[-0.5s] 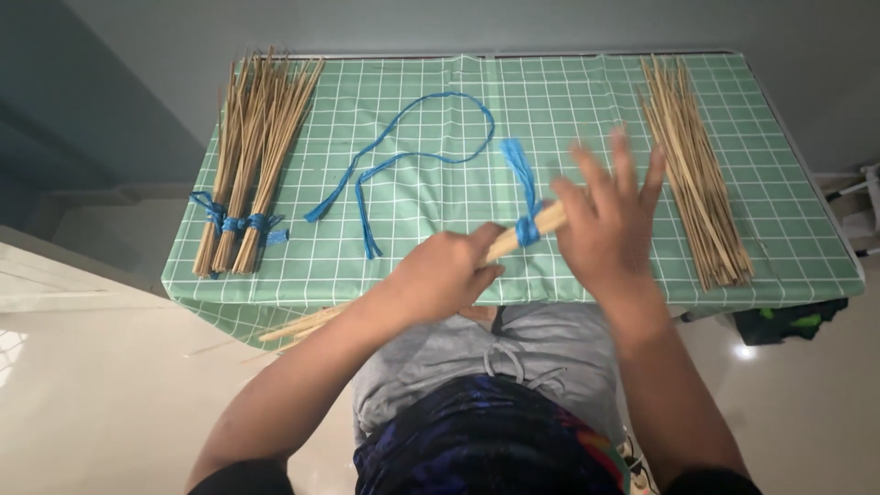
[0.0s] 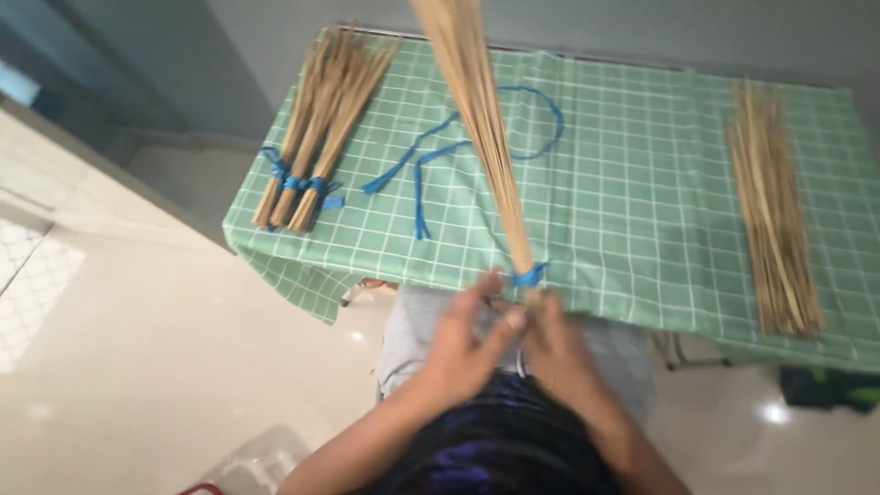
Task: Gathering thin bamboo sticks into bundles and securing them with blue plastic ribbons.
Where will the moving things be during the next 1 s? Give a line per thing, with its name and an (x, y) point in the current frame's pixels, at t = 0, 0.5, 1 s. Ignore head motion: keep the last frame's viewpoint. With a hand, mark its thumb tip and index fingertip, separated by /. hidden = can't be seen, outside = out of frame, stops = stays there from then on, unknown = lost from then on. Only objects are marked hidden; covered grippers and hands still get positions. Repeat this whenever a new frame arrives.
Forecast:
bamboo stick bundle tied with blue ribbon: (487, 140) (360, 100) (359, 132)
left hand: (512, 331)/(497, 280) (361, 211)/(341, 177) (330, 203)/(327, 169)
right hand: (530, 323)/(531, 304) (483, 350)/(490, 289) (485, 340)/(481, 307)

